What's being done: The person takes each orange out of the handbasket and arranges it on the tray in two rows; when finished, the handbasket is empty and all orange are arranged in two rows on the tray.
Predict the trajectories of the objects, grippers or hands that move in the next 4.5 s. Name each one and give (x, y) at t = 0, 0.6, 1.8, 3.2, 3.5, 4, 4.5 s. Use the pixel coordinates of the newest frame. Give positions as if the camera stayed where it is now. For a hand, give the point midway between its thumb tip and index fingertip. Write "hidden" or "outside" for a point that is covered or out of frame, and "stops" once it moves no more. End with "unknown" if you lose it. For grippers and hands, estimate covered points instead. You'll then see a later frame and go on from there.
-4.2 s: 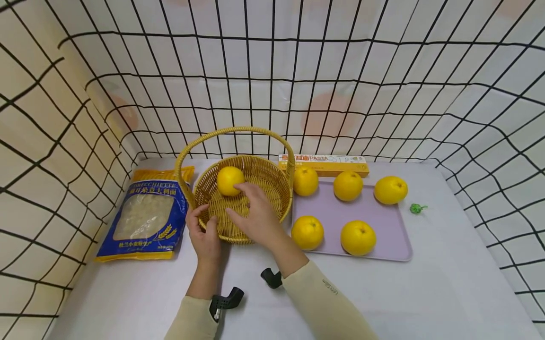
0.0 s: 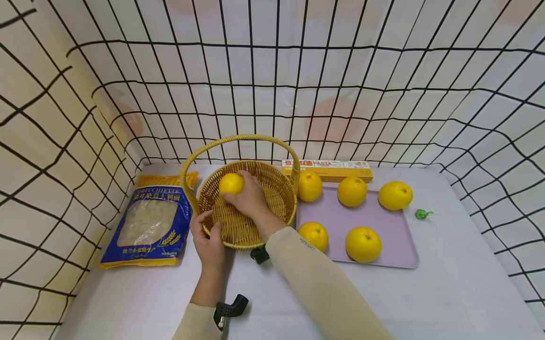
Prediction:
orange: (232, 187) (230, 183) (249, 194) (279, 202) (292, 203) (315, 203) (334, 208)
right hand: (235, 182) (235, 176) (253, 189) (280, 200) (293, 199) (316, 199) (334, 205)

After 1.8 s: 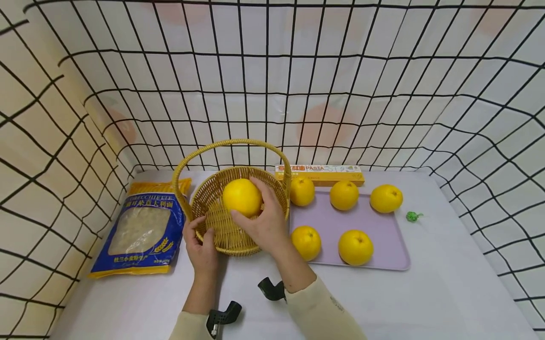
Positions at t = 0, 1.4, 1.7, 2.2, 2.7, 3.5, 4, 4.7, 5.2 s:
orange: (242, 198) (271, 206) (284, 206) (307, 206) (325, 211) (379, 211) (391, 220) (397, 238) (401, 245)
right hand: (245, 193) (272, 204) (285, 203) (307, 203) (325, 208) (381, 205) (394, 212) (399, 227) (404, 234)

